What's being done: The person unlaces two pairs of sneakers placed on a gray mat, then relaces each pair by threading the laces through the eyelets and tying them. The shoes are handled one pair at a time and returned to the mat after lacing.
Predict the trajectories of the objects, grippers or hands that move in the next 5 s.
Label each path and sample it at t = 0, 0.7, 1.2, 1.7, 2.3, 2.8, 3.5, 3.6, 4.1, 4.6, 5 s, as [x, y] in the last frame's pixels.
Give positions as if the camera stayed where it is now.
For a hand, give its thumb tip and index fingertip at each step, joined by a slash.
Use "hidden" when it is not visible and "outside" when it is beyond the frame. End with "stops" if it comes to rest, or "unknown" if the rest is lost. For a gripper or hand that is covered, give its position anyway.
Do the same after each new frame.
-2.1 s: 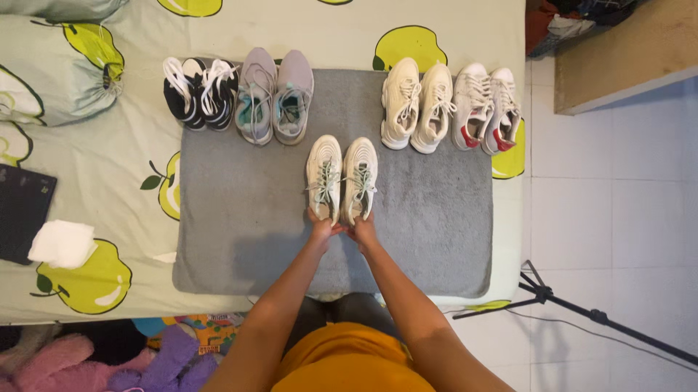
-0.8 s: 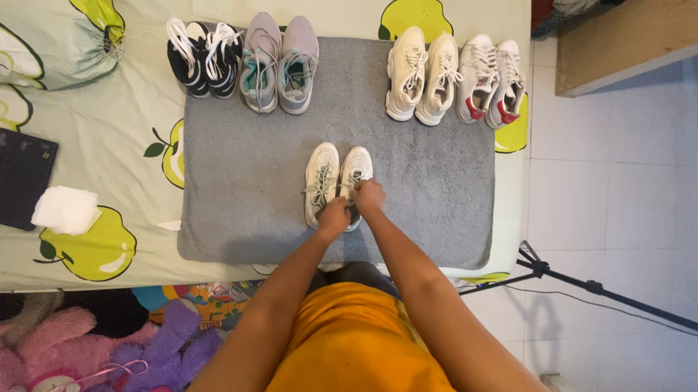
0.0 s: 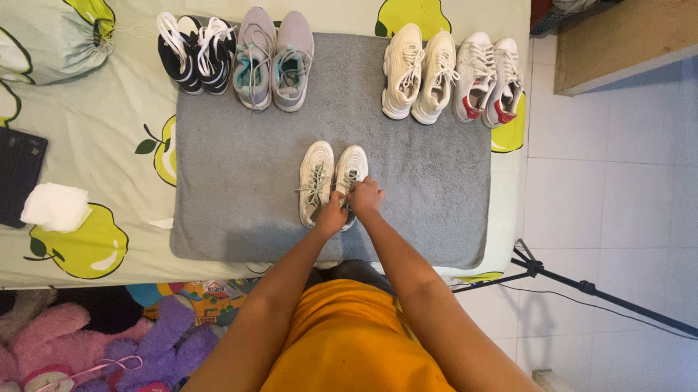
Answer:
left hand: [344, 207]/[340, 195] [342, 204]/[345, 192] [347, 200]/[347, 197] [344, 203]/[343, 193] [347, 199]/[348, 195] [355, 204]/[353, 197] [339, 192]/[329, 180] [346, 203]/[338, 188] [332, 197]/[324, 182] [359, 195]/[359, 194] [330, 186]/[327, 178]
right hand: [351, 194]/[352, 192] [347, 192]/[350, 192] [353, 192]/[355, 191] [350, 186]/[353, 190] [368, 160]/[364, 157] [354, 197]/[356, 185] [379, 191]/[395, 190] [354, 201]/[366, 191] [369, 202]/[375, 196] stops

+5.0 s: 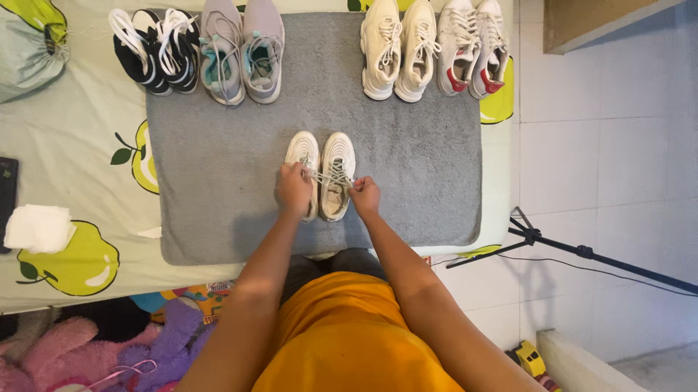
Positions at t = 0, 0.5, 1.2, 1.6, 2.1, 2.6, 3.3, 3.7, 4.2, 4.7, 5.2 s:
left hand: [309, 177]/[305, 169] [341, 186]/[340, 186] [291, 177]/[280, 171] [325, 189]/[316, 187] [320, 187]/[318, 188] [322, 188]/[319, 188] [334, 180]/[337, 173] [310, 165]/[310, 162] [339, 178]/[338, 176] [285, 148]/[279, 145] [330, 186]/[315, 182]
right hand: [350, 187]/[356, 184] [347, 188]/[355, 185] [350, 188]/[356, 181] [334, 189]/[332, 183] [361, 173]/[368, 165] [338, 186]/[339, 182] [342, 189]/[349, 189] [349, 187]/[354, 189] [344, 186]/[351, 190] [348, 186]/[353, 189] [333, 182]/[334, 175]

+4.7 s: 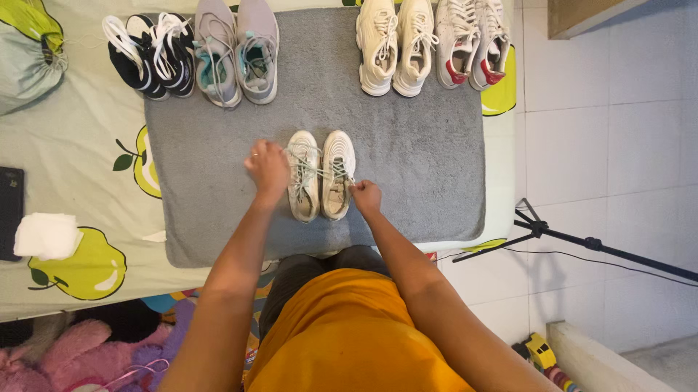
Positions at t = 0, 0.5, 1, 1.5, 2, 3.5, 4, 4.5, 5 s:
pale green-gray shoelace: [323, 170] [332, 169] [335, 169] [337, 169] [340, 169] [337, 170] [340, 170] [316, 163] [337, 167]
left hand: [285, 151]/[279, 148] [332, 187]/[317, 183] [320, 182]/[316, 185] [323, 182]/[320, 185] [325, 184]/[320, 183] [329, 170]/[331, 168] [340, 173]/[339, 173] [281, 151]/[280, 147] [337, 175]/[337, 175]
right hand: [351, 186]/[356, 189] [335, 183]/[336, 176] [357, 166]/[361, 160] [362, 167]/[360, 166] [375, 163]/[381, 154] [346, 182]/[351, 185] stops

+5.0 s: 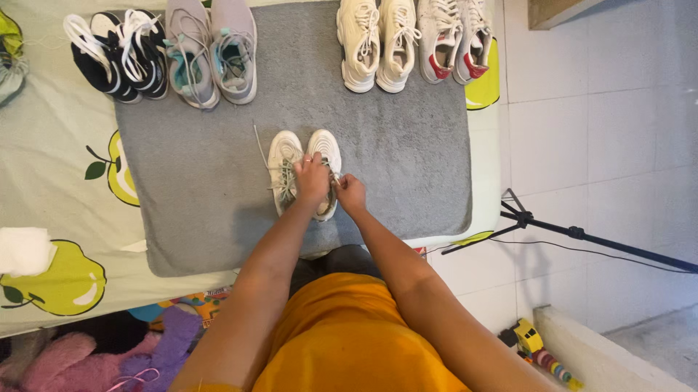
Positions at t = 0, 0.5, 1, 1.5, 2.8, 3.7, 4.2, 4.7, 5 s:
pale green-gray shoelace: [326, 168] [310, 168] [318, 170] [322, 166] [317, 167] [323, 167] [337, 169] [336, 170] [313, 166]
left hand: [327, 175]/[326, 175] [295, 166]/[292, 164] [309, 174]/[303, 163] [325, 175]/[328, 175] [314, 182]/[308, 182] [315, 181]/[310, 180] [315, 177]/[314, 168] [328, 172]/[327, 167] [290, 157]/[288, 155]
right hand: [335, 183]/[340, 186] [335, 183]/[339, 186] [336, 185]/[337, 170] [337, 185]/[336, 173] [329, 174]/[327, 167] [321, 176]/[324, 172] [359, 161]/[363, 162] [332, 184]/[339, 182] [337, 185]/[342, 183]

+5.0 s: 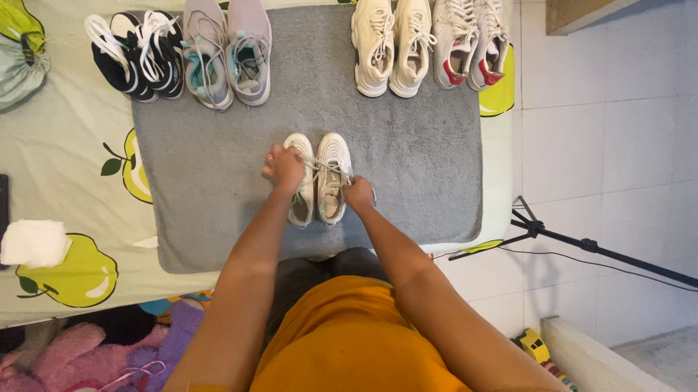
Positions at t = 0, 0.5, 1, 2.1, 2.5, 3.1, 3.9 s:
pale green-gray shoelace: [323, 167] [339, 171] [323, 165] [314, 162] [323, 165] [331, 163] [337, 162]
left hand: [300, 157]/[299, 154] [336, 169]/[335, 171] [305, 155]/[297, 142] [290, 154]/[289, 153] [329, 182]/[315, 174] [322, 182]/[315, 180] [325, 182]/[319, 181]
right hand: [346, 186]/[351, 184] [344, 186]/[349, 185] [342, 185]/[350, 182] [345, 185]/[351, 184] [335, 179]/[334, 165] [354, 161]/[358, 157] [369, 156]/[374, 147]

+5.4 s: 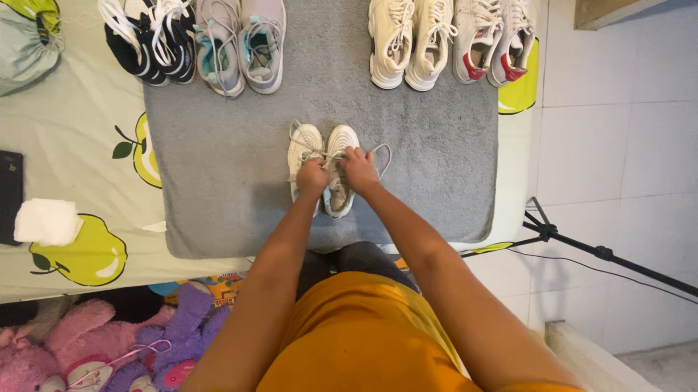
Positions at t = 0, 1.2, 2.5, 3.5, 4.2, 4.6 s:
pale green-gray shoelace: [338, 157] [350, 161] [339, 151] [317, 146] [314, 152] [311, 143]
left hand: [325, 169]/[326, 161] [344, 157]/[343, 155] [343, 158]/[341, 157] [341, 157]/[343, 156] [312, 177]/[310, 176] [341, 158]/[341, 160]
right hand: [343, 171]/[344, 168] [351, 175]/[354, 177] [350, 176]/[355, 178] [351, 176]/[355, 178] [349, 172]/[355, 175] [353, 174]/[355, 156]

